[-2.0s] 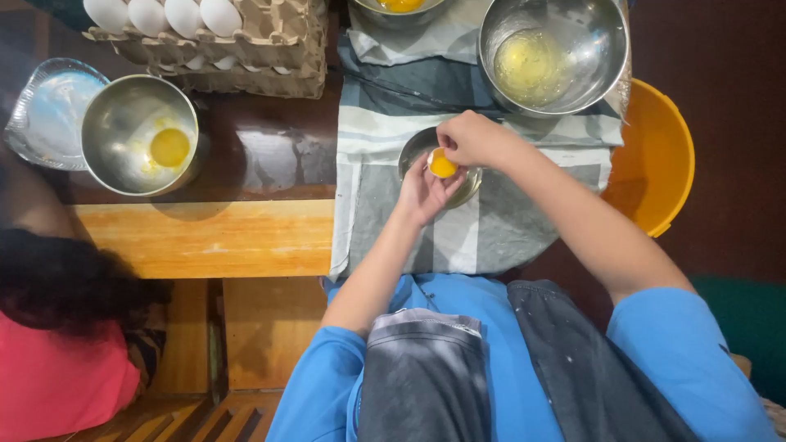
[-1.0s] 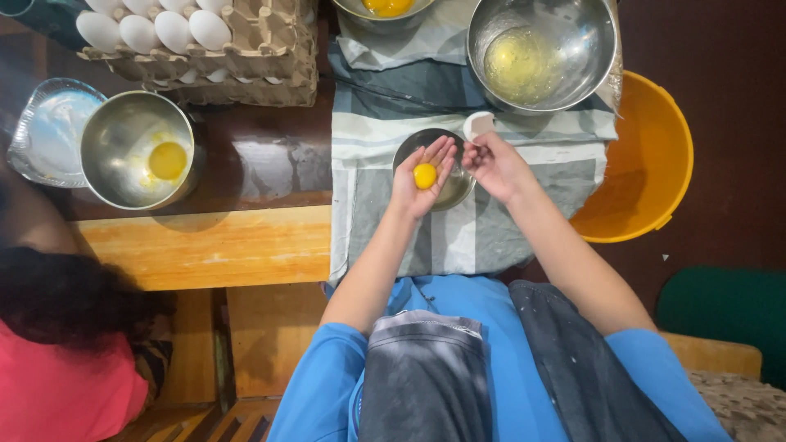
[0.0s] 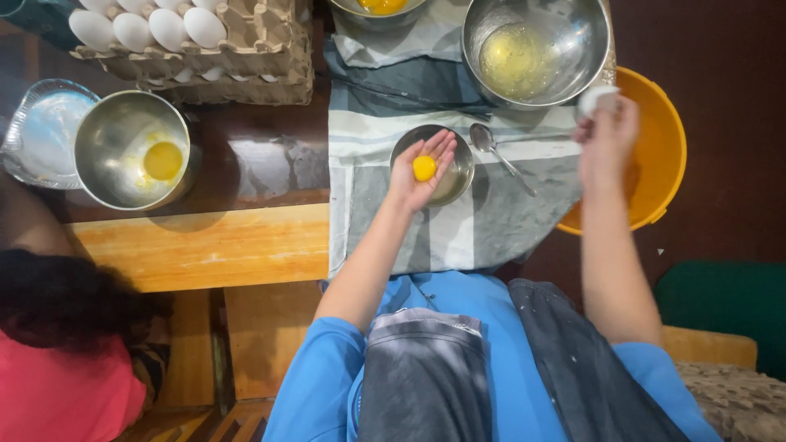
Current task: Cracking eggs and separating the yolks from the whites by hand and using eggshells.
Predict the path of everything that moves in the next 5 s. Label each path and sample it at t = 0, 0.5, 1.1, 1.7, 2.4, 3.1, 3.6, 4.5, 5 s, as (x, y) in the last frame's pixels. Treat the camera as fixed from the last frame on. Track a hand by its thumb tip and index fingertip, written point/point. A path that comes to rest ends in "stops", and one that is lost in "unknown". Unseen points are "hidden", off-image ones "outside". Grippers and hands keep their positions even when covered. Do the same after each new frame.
white eggshell half: (597, 101) (601, 173) hidden hidden hidden hidden hidden hidden hidden
egg yolk: (424, 168) (420, 149) (427, 163) (427, 167) (443, 160) (450, 154) (452, 154) stops
left hand: (424, 141)/(445, 132) (426, 122)/(450, 117) (419, 134)/(442, 123) (409, 144)/(431, 129) (397, 150)/(418, 132) (393, 149)/(415, 134) (399, 122)/(419, 130) (441, 97)/(438, 117) (433, 158)/(431, 123)
right hand: (599, 106)/(609, 97) (618, 169)/(633, 173) (484, 131)/(452, 119) (465, 134)/(437, 125) (464, 138)/(440, 129) (471, 131)/(448, 123) (475, 132)/(451, 124) stops

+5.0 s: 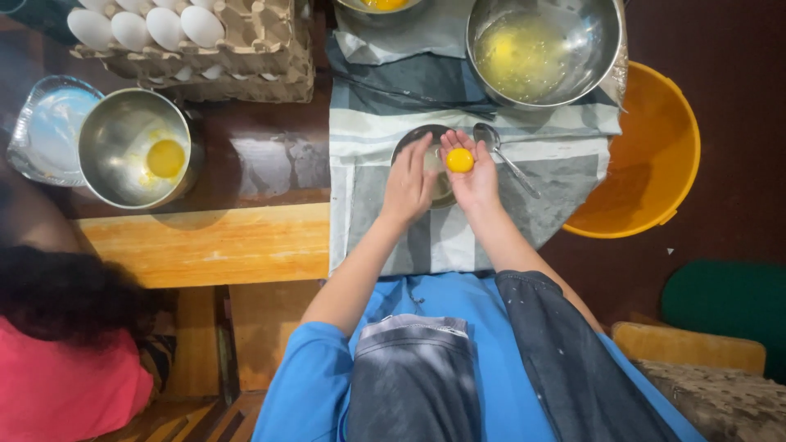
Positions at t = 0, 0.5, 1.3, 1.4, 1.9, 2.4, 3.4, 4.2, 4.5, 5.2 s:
egg yolk: (459, 161) (463, 159) (449, 158) (440, 163) (425, 170) (422, 172) hidden hidden hidden hidden
left hand: (432, 169)/(430, 132) (427, 224)/(433, 180) (412, 143)/(434, 147) (418, 141)/(435, 143) (415, 144)/(440, 136) (413, 147)/(437, 138) outside (429, 193)/(428, 156) (446, 238)/(448, 190) (405, 204)/(404, 190)
right hand: (481, 140)/(458, 131) (484, 141)/(460, 131) (473, 128)/(442, 128) (469, 127)/(435, 130) (482, 104)/(440, 109) (486, 113)/(454, 111) (450, 122)/(426, 123) (445, 194)/(445, 155) (450, 239)/(446, 186) (502, 198)/(500, 178)

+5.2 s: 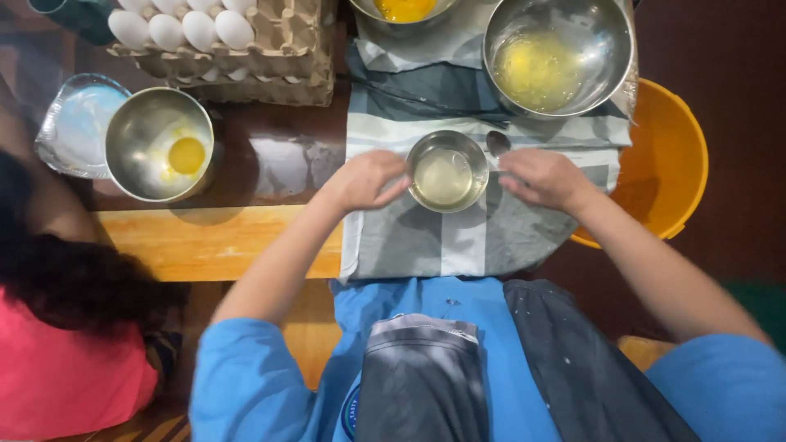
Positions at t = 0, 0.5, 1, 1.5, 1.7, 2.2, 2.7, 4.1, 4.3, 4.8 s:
small steel bowl: (447, 172) (447, 172) (447, 172) (447, 172) (443, 168) (467, 143) (577, 38) outside (575, 29) (570, 38)
white egg: (235, 28) (235, 28) (235, 28) (235, 28) (235, 28) outside (370, 148) (415, 183) (418, 186) (419, 189)
left hand: (409, 185)/(408, 174) (457, 170)/(462, 137) (327, 77)/(336, 55) (243, 31)/(214, 1) (253, 32)/outside (230, 12)/outside (359, 146)/(373, 137) (404, 177)/(420, 167) stops
right hand: (501, 186)/(499, 167) (487, 140)/(473, 124) (515, 183)/(523, 172) (495, 169)/(501, 164) (463, 179)/(473, 158) (493, 165)/(496, 138) (628, 59)/(630, 1) outside (610, 46)/outside (616, 48)/outside

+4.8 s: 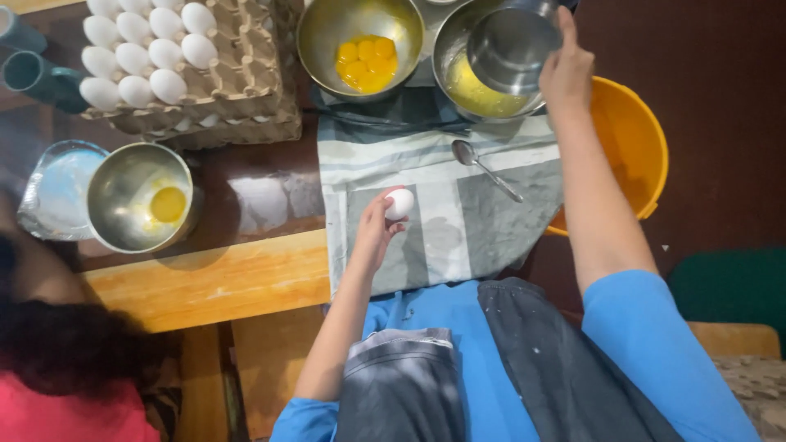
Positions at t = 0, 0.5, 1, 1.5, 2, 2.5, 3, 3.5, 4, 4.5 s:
small steel bowl: (515, 50) (484, 104) (430, 186) stops
metal spoon: (485, 169) (485, 169) (485, 169) (483, 170) (444, 180) (438, 177) (459, 169) (468, 168) (486, 175) (486, 175)
white egg: (398, 204) (388, 198) (397, 188) (414, 181) (418, 177) (417, 177) (416, 165) (418, 170) stops
left hand: (388, 200)/(403, 188) (382, 202)/(391, 182) (393, 190)/(393, 172) (414, 185)/(413, 169) (422, 179)/(420, 163) (425, 178)/(423, 162) (415, 167)/(424, 154) (419, 176)/(424, 159) (426, 186)/(423, 162) (427, 179)/(425, 158)
right hand: (559, 54)/(566, 6) (516, 126)/(519, 124) (455, 191)/(450, 178) (491, 183)/(498, 183) (462, 200)/(459, 193) (460, 199)/(456, 192) (478, 180)/(472, 174) (467, 171)/(466, 151) (429, 184)/(419, 170) (431, 183)/(425, 167)

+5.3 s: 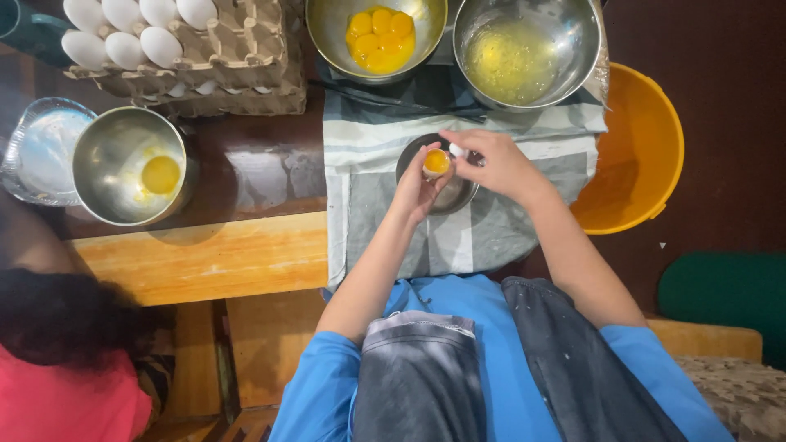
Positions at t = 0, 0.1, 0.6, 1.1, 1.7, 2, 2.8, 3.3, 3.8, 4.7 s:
white egg: (436, 162) (436, 162) (434, 160) (431, 159) (434, 158) (434, 163) (436, 163) (435, 163) (423, 173) (434, 168)
small white eggshell cap: (458, 149) (452, 149) (443, 143) (438, 147) (448, 138) (456, 147) hidden hidden hidden hidden
right hand: (453, 160)/(443, 137) (450, 162)/(435, 137) (437, 160)/(436, 128) (435, 161)/(430, 138) (449, 149)/(444, 125) (467, 137)/(452, 135) (586, 144)/(588, 132) (434, 182)/(434, 174) (437, 171)/(434, 175) (447, 183)/(443, 180)

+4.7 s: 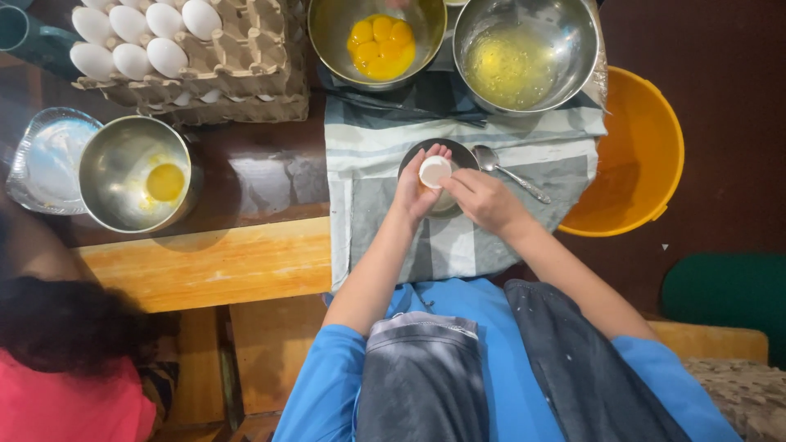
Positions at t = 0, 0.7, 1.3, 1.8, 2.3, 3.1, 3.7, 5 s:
white egg: (435, 172) (452, 151) (642, 146) hidden hidden hidden hidden hidden
egg yolk: hidden (429, 171) (427, 171) (435, 166) (436, 173) (446, 169) (449, 168) (456, 164)
left hand: (424, 150)/(438, 145) (421, 149)/(437, 144) (423, 150)/(438, 146) (422, 142)/(446, 138) (414, 151)/(436, 142) (405, 161)/(424, 149) (403, 167)/(421, 155) (432, 114)/(428, 132)
right hand: (448, 187)/(444, 183) (461, 170)/(455, 163) (656, 142)/(673, 113) (476, 147)/(456, 148) (465, 157)/(447, 149) (464, 158)/(446, 147) (466, 157)/(447, 148) (474, 153)/(454, 143)

